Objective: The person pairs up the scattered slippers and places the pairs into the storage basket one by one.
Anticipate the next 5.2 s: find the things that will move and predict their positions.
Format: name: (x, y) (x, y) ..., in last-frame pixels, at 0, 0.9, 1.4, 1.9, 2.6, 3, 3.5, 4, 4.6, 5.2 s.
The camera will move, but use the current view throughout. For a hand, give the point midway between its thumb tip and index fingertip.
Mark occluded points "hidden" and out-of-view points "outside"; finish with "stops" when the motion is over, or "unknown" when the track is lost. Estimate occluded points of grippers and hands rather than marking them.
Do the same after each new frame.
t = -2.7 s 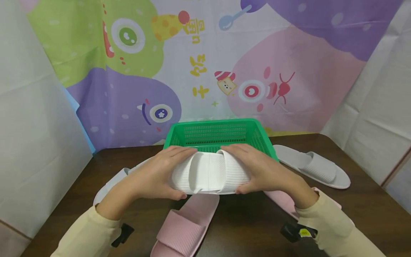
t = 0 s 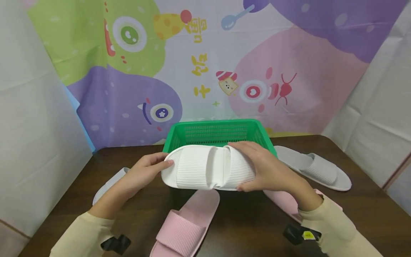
white slipper: (200, 168) (200, 169) (193, 163) (189, 160) (190, 158) (194, 157) (195, 154) (201, 147) (202, 138) (201, 130)
white slipper: (234, 168) (232, 169) (225, 162) (222, 159) (222, 156) (224, 156) (225, 152) (231, 145) (230, 134) (228, 125)
left hand: (174, 157) (177, 162) (169, 157) (165, 155) (166, 153) (169, 153) (166, 148) (165, 150) (160, 152) (163, 153)
right hand: (228, 164) (227, 165) (238, 154) (243, 146) (239, 147) (239, 148) (241, 147) (246, 139) (247, 126) (245, 117)

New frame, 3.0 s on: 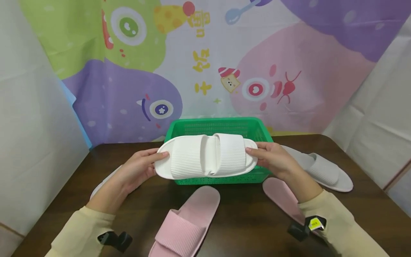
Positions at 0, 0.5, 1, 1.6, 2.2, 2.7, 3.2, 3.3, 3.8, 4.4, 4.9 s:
white slipper: (195, 156) (197, 153) (202, 146) (203, 137) (202, 128) (197, 128) (197, 131) (197, 132) (199, 136) (199, 140) (200, 141)
white slipper: (226, 155) (227, 152) (233, 145) (232, 133) (230, 123) (224, 121) (219, 123) (219, 124) (218, 128) (216, 132) (219, 134)
left hand: (169, 151) (167, 147) (165, 148) (159, 151) (163, 151) stops
right hand: (241, 148) (243, 146) (248, 138) (250, 125) (248, 115) (239, 113) (233, 116) (232, 117) (229, 121) (225, 125) (231, 127)

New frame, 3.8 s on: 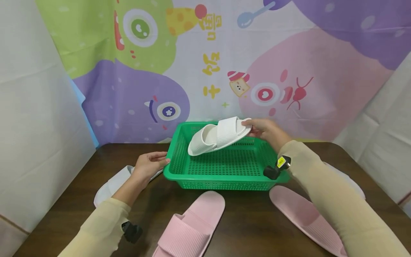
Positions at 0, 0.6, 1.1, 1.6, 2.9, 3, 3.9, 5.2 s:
white slipper: (205, 139) (205, 143) (206, 144) (210, 146) (213, 150) stops
white slipper: (225, 131) (223, 135) (226, 138) (230, 141) (235, 152) stops
pink slipper: (310, 220) (310, 220) (310, 220) (310, 220) (310, 220) (310, 220) (310, 220) (323, 229)
left hand: (169, 155) (169, 155) (169, 155) (169, 155) (170, 157) (167, 158) (167, 187) (178, 221)
right hand: (237, 125) (233, 129) (238, 131) (250, 135) (254, 137) (255, 136) (297, 162) (317, 211)

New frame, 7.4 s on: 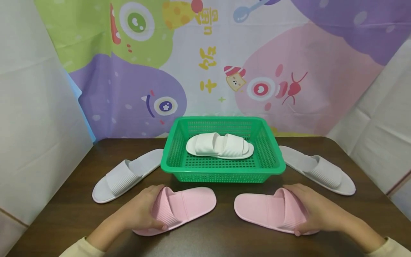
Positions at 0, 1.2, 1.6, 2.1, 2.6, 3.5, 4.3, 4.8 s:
pink slipper: (175, 209) (176, 209) (175, 210) (176, 207) (175, 206) (179, 205) (180, 205) (180, 202)
pink slipper: (278, 211) (277, 210) (276, 210) (275, 211) (275, 209) (273, 206) (270, 204) (269, 201)
right hand: (282, 205) (279, 203) (279, 203) (278, 204) (280, 202) (279, 200) (275, 198) (272, 195)

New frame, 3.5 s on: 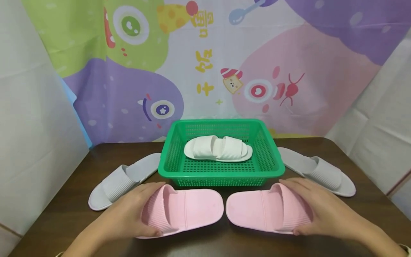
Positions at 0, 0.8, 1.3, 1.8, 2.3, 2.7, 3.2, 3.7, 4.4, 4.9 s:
pink slipper: (177, 211) (178, 210) (178, 207) (177, 199) (176, 191) (175, 188) (173, 181) (175, 173) (176, 170) (180, 168)
pink slipper: (274, 210) (271, 208) (269, 205) (266, 197) (262, 188) (258, 183) (255, 175) (253, 169) (253, 167) (250, 165)
left hand: (166, 204) (166, 203) (166, 200) (165, 193) (163, 187) (163, 184) (159, 177) (160, 170) (160, 165) (164, 165)
right hand: (279, 203) (275, 201) (272, 198) (270, 190) (267, 182) (263, 178) (260, 170) (258, 165) (258, 161) (256, 160)

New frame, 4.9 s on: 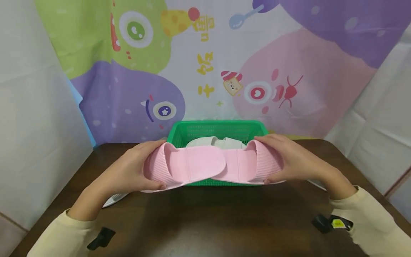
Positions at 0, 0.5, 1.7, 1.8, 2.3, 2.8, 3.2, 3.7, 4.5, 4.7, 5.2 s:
pink slipper: (180, 166) (184, 166) (183, 165) (184, 165) (186, 166) (187, 166) (189, 165) (192, 165) stops
pink slipper: (249, 164) (247, 166) (243, 166) (242, 167) (242, 167) (240, 167) stops
left hand: (166, 163) (170, 162) (169, 161) (170, 161) (173, 161) (174, 161) (176, 161) (178, 160) stops
right hand: (255, 159) (252, 160) (248, 159) (247, 160) (248, 160) (246, 160) (245, 160) (244, 160) (241, 161) stops

